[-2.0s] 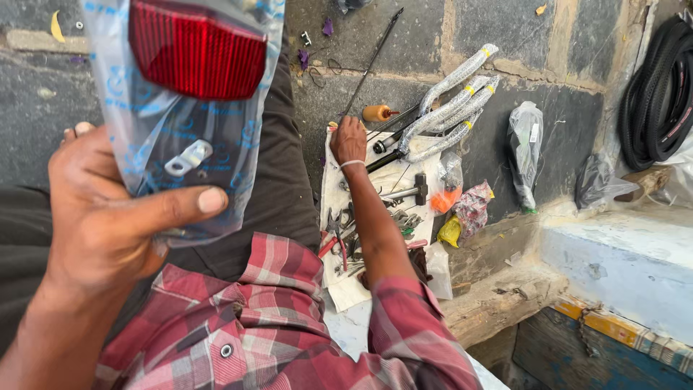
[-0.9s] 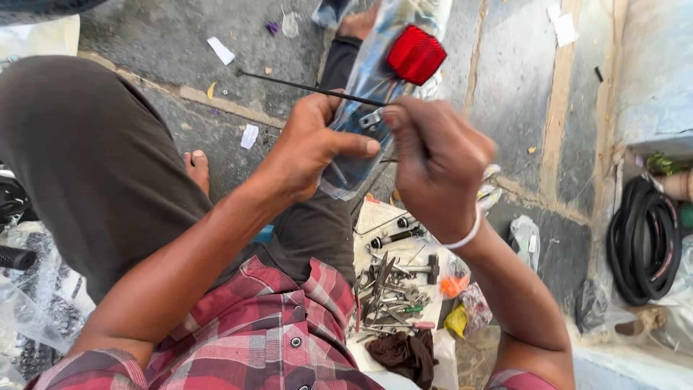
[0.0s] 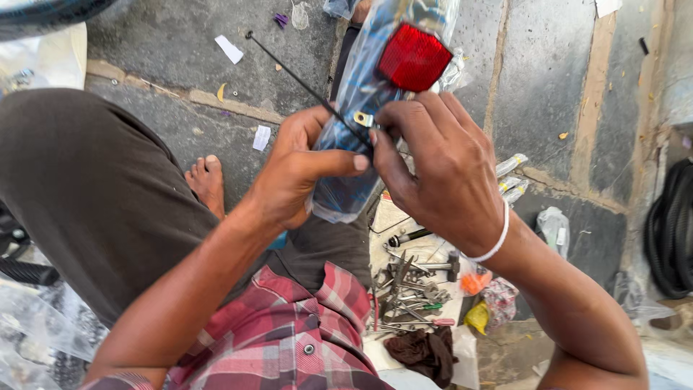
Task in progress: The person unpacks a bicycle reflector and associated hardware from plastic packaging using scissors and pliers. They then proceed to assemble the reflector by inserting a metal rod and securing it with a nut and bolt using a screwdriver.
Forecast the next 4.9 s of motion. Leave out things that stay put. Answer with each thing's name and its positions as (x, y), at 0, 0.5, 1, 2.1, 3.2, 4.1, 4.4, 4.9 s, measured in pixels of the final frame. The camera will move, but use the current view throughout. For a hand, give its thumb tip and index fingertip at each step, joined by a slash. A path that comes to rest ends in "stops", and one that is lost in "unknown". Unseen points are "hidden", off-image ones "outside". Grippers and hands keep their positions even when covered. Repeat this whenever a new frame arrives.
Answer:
plastic-wrapped mudguard with red reflector: (384, 92) (386, 104) (365, 132) (384, 138) (392, 129) (391, 130) (389, 128) (395, 135)
black metal stay rod: (311, 91) (297, 101) hidden (324, 136) (282, 132) (278, 136) (277, 136) (290, 143)
left hand: (363, 157)/(364, 130) (341, 122)/(355, 141) (329, 142)/(322, 141) (349, 146)/(356, 170) (361, 156)/(377, 188) (362, 164)/(371, 196) (363, 161)/(372, 190) (362, 165)/(367, 188)
right hand: (380, 136)/(386, 121) (386, 152)/(384, 124) (452, 169)/(458, 158) (421, 186)/(420, 182) (384, 188)/(384, 180) (383, 195)/(386, 189) (385, 192)/(388, 186) (384, 187)/(392, 187)

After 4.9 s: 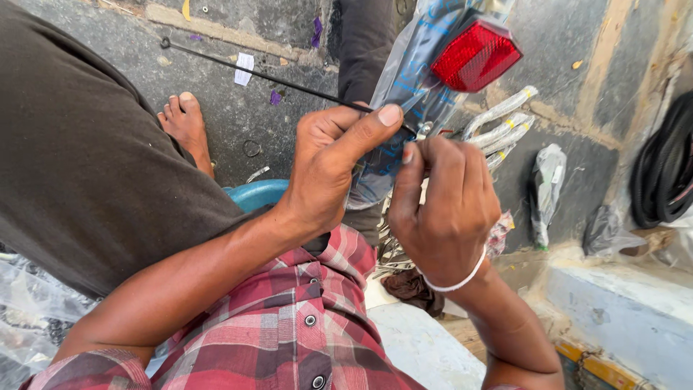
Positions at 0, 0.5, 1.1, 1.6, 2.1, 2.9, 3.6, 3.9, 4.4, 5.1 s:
plastic-wrapped mudguard with red reflector: (431, 76) (429, 90) (421, 98) (396, 116) (375, 132) (429, 80) (429, 79) (427, 82) stops
black metal stay rod: (292, 86) (319, 91) (334, 94) (371, 104) (399, 113) (339, 93) (295, 89) (292, 92) (287, 92) (285, 94)
red-handled screwdriver: (371, 244) (371, 244) (371, 244) (371, 244) hidden hidden (564, 266) (540, 279) (519, 271) (502, 271)
small silver bolt: (410, 146) (412, 148) hidden hidden hidden (414, 144) (411, 157) (410, 162) (407, 162) (405, 165)
left hand: (386, 117)/(390, 145) (385, 110)/(379, 148) (379, 112)/(372, 138) unknown
right hand: (414, 145)/(426, 146) (402, 156)/(423, 166) (411, 140)/(431, 141) (437, 160)/(435, 164) (385, 237)/(389, 240) unknown

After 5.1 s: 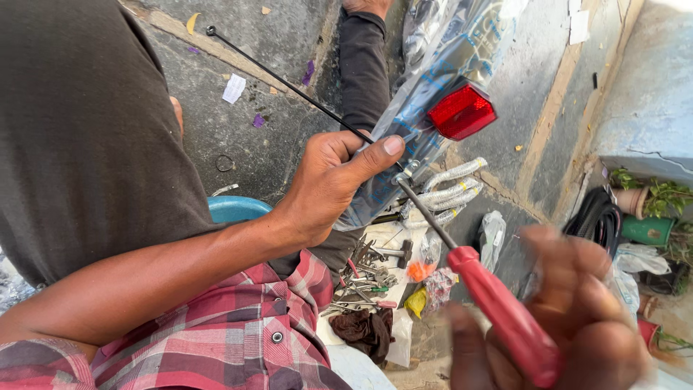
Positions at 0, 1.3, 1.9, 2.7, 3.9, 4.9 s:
plastic-wrapped mudguard with red reflector: (428, 114) (429, 115) (427, 117) (430, 117) (413, 125) (418, 125)
black metal stay rod: (306, 96) (306, 96) (310, 96) (311, 99) (310, 115) (303, 107)
red-handled screwdriver: (473, 276) (475, 277) (488, 271) (505, 259) (447, 278) (483, 266)
left hand: (392, 145)/(387, 176) (392, 152)/(396, 170) (393, 146)/(396, 167) (393, 145)/(400, 167) (391, 149)/(378, 187) (392, 149)/(386, 178)
right hand: (548, 359)/(525, 303) (460, 287)/(595, 289) (474, 278)/(660, 286) (583, 311)/(537, 272) (495, 278)/(511, 250) (480, 289)/(509, 260)

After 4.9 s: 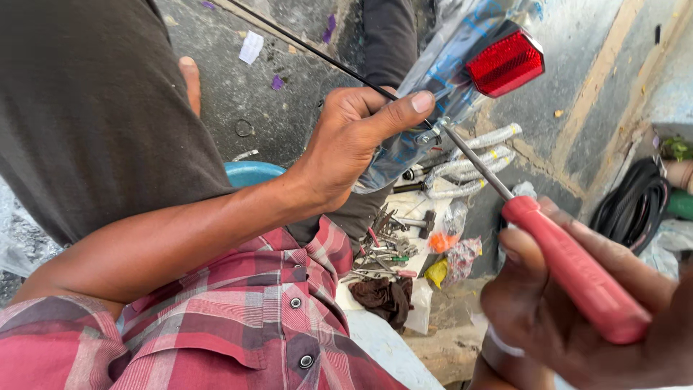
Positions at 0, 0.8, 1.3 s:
plastic-wrapped mudguard with red reflector: (455, 76) outside outside
black metal stay rod: (325, 56) outside outside
red-handled screwdriver: (536, 225) (542, 188) (376, 44)
left hand: (424, 103)/(414, 139) outside outside
right hand: (517, 260)/(553, 230) (620, 158)/(626, 113) outside

